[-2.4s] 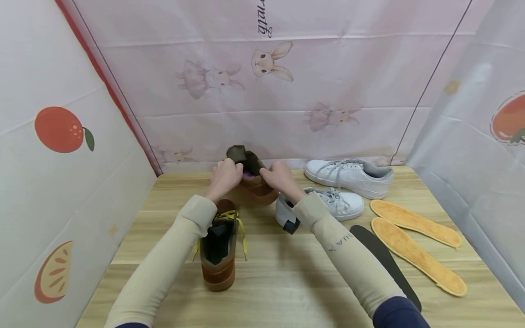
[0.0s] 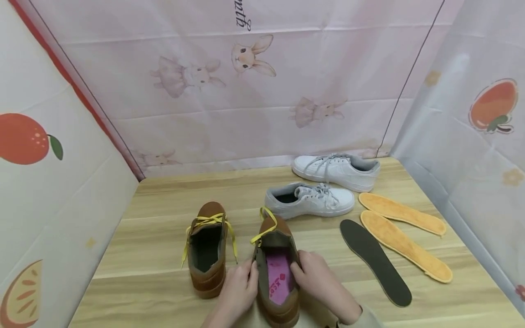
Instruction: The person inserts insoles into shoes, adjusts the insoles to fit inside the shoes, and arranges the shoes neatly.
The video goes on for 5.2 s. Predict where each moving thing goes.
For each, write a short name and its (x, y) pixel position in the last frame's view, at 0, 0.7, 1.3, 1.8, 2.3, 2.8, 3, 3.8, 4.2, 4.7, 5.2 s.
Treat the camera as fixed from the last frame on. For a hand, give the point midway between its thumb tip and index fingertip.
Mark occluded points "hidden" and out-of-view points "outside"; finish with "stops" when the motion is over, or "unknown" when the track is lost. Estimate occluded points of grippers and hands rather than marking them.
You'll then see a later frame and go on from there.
brown shoe with yellow laces: (276, 269) (276, 253) (276, 246) stops
dark green insole: (376, 261) (376, 261) (376, 261) (376, 261) (360, 241) (369, 252) (370, 252) (365, 258) (360, 260) (353, 257) (333, 255)
left hand: (253, 268) (255, 249) (257, 241) (256, 234) (264, 213) stops
right hand: (291, 263) (288, 243) (287, 238) (291, 238) (353, 239) (367, 256) (366, 254) (363, 261) (358, 256) (343, 242) (323, 246)

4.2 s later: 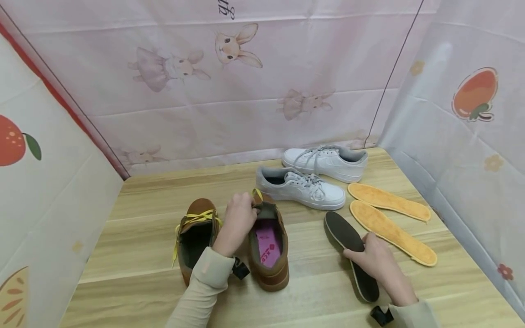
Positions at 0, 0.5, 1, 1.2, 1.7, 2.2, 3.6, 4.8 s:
brown shoe with yellow laces: (268, 244) (269, 244) (268, 244) (267, 244) (266, 228) (267, 223) (268, 220) (268, 217)
dark green insole: (351, 251) (344, 248) (325, 248) (313, 249) (284, 253) (273, 253) (266, 263) (261, 261)
right hand: (348, 246) (334, 234) (315, 239) (302, 242) (280, 261) (269, 259) (257, 247) (259, 244)

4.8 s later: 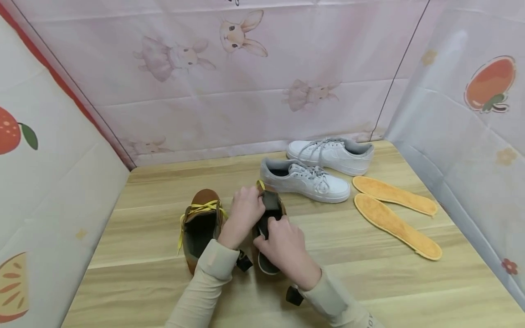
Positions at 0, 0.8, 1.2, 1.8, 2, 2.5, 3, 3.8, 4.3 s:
brown shoe with yellow laces: (272, 210) (267, 243) (271, 208) (270, 209) (270, 209) (270, 214) (270, 214) (268, 219) (268, 241)
dark green insole: (264, 252) (263, 244) (265, 246) (262, 232) (262, 231) (267, 223) (266, 223) (265, 227) (269, 244)
right hand: (262, 235) (259, 225) (259, 225) (261, 231) (261, 233) (264, 237) (265, 233) (262, 245) (265, 223)

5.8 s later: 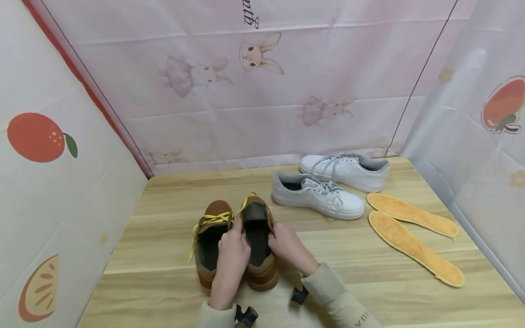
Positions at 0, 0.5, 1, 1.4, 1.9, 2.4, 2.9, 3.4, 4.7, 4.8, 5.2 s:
brown shoe with yellow laces: (258, 244) (252, 241) (250, 231) (250, 232) (256, 251) stops
dark green insole: (258, 246) (253, 243) (252, 234) (250, 234) (251, 240) (253, 247) stops
white sneaker: (318, 197) (318, 197) (318, 197) (318, 197) (318, 197) (318, 197) (323, 197) (321, 197) (320, 186) (319, 184) (315, 184)
left hand: (240, 226) (244, 235) (253, 245) (260, 248) (276, 235) (293, 183) (280, 173) (280, 171) (275, 181) (274, 184) (271, 197)
right hand: (269, 236) (260, 237) (259, 237) (258, 235) (277, 214) (292, 200) (291, 192) (291, 196) (303, 198) (304, 198) (308, 204)

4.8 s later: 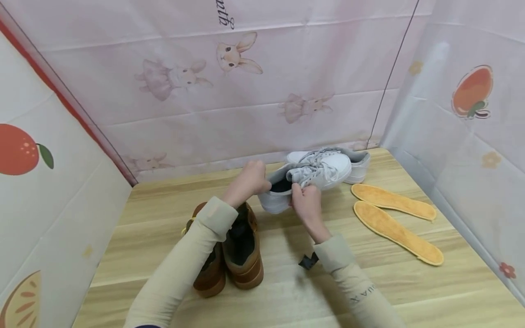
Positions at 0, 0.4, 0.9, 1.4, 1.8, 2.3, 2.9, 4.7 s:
white sneaker: (304, 179) (300, 179) (296, 186) (293, 205) (290, 223) (290, 236) (289, 240) (293, 239)
left hand: (259, 181) (256, 194) (267, 213) (281, 239) (288, 264) (290, 275) (291, 279) (290, 237)
right hand: (290, 194) (294, 198) (305, 208) (313, 221) (313, 237) (312, 247) (311, 250) (309, 257)

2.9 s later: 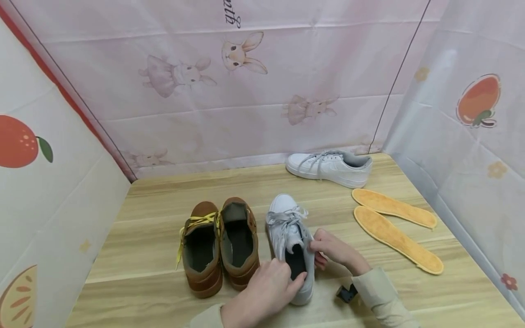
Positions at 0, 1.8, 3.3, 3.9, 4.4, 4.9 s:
orange insole: (398, 240) (398, 240) (398, 240) (390, 235) stops
left hand: (291, 283) (290, 241) (290, 238) (289, 240) (288, 238) (285, 232)
right hand: (312, 254) (309, 261) (387, 241) (385, 247) (383, 244) (383, 242)

